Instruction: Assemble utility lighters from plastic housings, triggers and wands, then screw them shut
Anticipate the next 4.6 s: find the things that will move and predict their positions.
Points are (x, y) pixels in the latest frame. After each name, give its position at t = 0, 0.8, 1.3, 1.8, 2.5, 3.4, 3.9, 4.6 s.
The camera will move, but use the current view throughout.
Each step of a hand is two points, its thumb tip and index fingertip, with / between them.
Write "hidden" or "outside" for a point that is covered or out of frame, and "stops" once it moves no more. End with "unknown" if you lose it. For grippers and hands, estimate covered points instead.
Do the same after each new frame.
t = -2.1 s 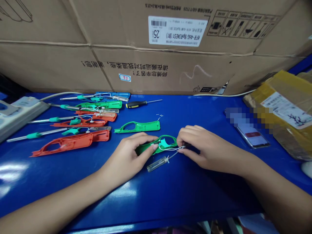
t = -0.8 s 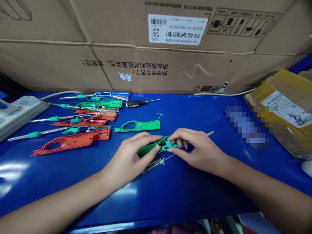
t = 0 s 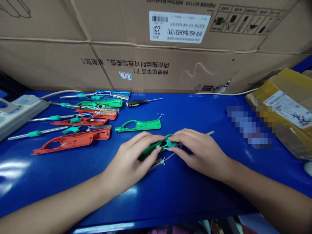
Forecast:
clear fuel tank with thin tube: (156, 164) (156, 164) (156, 164) (156, 164) (156, 164) (156, 164) (154, 165) (151, 145)
left hand: (159, 149)/(166, 140) (160, 153)/(164, 139) (162, 155)/(164, 139) (160, 151)/(164, 138) (158, 152)/(167, 142) (157, 148)/(165, 137) (153, 168)/(151, 163) (149, 145)/(151, 142)
right hand: (171, 149)/(168, 143) (169, 149)/(166, 142) (171, 147)/(165, 143) (178, 141)/(174, 131) (173, 148)/(169, 143) (173, 142)/(174, 144) (189, 149)/(187, 147) (189, 145)/(189, 147)

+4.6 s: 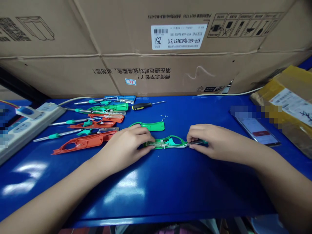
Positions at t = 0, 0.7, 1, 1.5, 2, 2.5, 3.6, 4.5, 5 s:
left hand: (153, 145)/(155, 143) (150, 151)/(155, 140) (153, 152)/(159, 144) (160, 151)/(168, 142) (157, 150)/(168, 141) (157, 148)/(168, 141) (154, 145)/(167, 138) stops
right hand: (192, 145)/(192, 147) (169, 150)/(165, 145) (169, 148)/(166, 146) (176, 141)/(170, 135) (195, 142)/(198, 142) (195, 139)/(199, 142) (184, 140)/(189, 139) (188, 138)/(189, 139) (186, 137)/(190, 138)

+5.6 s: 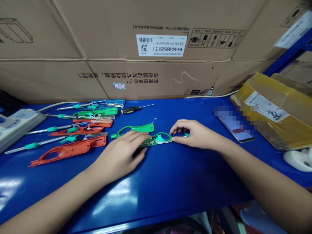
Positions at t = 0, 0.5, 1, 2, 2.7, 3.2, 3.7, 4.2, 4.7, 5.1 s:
green lighter body with teal trigger and metal wand: (158, 139) (159, 140) (158, 141) (156, 147) stops
left hand: (145, 149)/(153, 139) (148, 148)/(158, 143) (147, 149)/(155, 145) (153, 152)/(156, 153) (152, 151)/(156, 152) (153, 152)/(155, 153) (153, 153)/(155, 153) (153, 152)/(155, 153) (152, 151)/(156, 149) (153, 152)/(157, 148)
right hand: (173, 139)/(171, 136) (170, 141)/(170, 143) (169, 141)/(170, 143) (165, 149)/(167, 150) (165, 148)/(166, 149) (162, 151)/(164, 149) (161, 149)/(165, 149) (162, 148)/(164, 147) (167, 146)/(165, 148) (167, 146)/(166, 147)

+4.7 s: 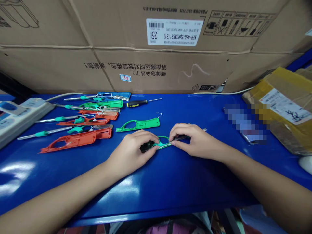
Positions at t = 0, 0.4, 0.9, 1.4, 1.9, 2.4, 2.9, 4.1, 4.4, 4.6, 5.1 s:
left hand: (157, 147)/(161, 145) (158, 147)/(162, 143) (159, 147)/(163, 144) (160, 147)/(164, 143) (159, 147)/(164, 142) (159, 151)/(164, 140) (156, 154)/(163, 136) (159, 146)/(162, 137) stops
right hand: (173, 142)/(171, 144) (172, 142)/(171, 143) (170, 144)/(169, 142) (175, 142)/(173, 143) (174, 138)/(174, 138) (176, 142)/(178, 143) (178, 144)/(181, 142) (175, 141)/(178, 142) stops

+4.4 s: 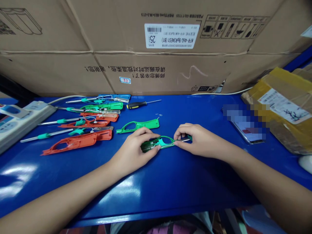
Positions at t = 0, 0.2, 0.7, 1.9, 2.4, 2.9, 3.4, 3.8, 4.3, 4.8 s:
green lighter body with teal trigger and metal wand: (162, 142) (162, 142) (161, 143) (163, 143) (160, 145) (158, 147) (158, 148) (159, 151) stops
green plastic housing cover half: (139, 125) (139, 125) (139, 125) (139, 125) (139, 125) (144, 124) (149, 123) (152, 138) (183, 130) (158, 140)
clear fuel tank with thin tube: (150, 146) (150, 146) (150, 146) (150, 147) (145, 148) (144, 149) (144, 150) (143, 149) stops
left hand: (159, 146)/(162, 137) (160, 146)/(162, 138) (159, 147)/(162, 139) (159, 149)/(163, 136) (135, 129)/(136, 119) (140, 130)/(142, 117) (143, 129)/(145, 112) (153, 144)/(154, 119) (158, 150)/(160, 133) (137, 150)/(141, 140)
right hand: (177, 142)/(176, 143) (176, 141)/(177, 143) (175, 142)/(176, 143) (182, 140)/(182, 143) (176, 147)/(178, 144) (165, 147)/(161, 139) (166, 143)/(167, 138) (168, 139)/(163, 127) (170, 147)/(168, 124) (173, 145)/(165, 135)

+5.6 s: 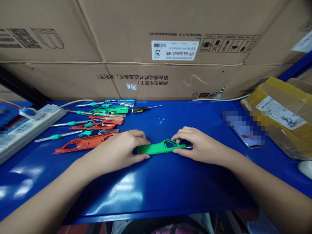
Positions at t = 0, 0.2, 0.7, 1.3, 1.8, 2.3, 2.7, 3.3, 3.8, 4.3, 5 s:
green lighter body with teal trigger and metal wand: (163, 150) (162, 151) (161, 150) (162, 147) (166, 136) (168, 137) (169, 142) (178, 141) (180, 142) (180, 138) (242, 108)
green plastic housing cover half: (161, 148) (161, 148) (159, 148) (160, 145) (164, 134) (165, 135) (166, 140) (174, 139) (175, 139) (175, 135) (238, 101)
left hand: (147, 155)/(153, 148) (147, 155)/(153, 148) (144, 156)/(149, 148) (146, 152)/(150, 144) (153, 143)/(155, 134) (152, 143)/(153, 137) (158, 148)/(159, 144) (162, 147)/(163, 143) (166, 151)/(169, 137) (163, 141)/(161, 129) (168, 151)/(165, 124)
right hand: (174, 151)/(172, 145) (174, 152)/(173, 146) (173, 153)/(171, 145) (174, 150)/(172, 143) (180, 138)/(175, 131) (179, 137)/(179, 134) (173, 147)/(168, 136) (178, 143)/(178, 141) (176, 144)/(176, 143) (176, 142)/(179, 137) (223, 120)/(225, 117)

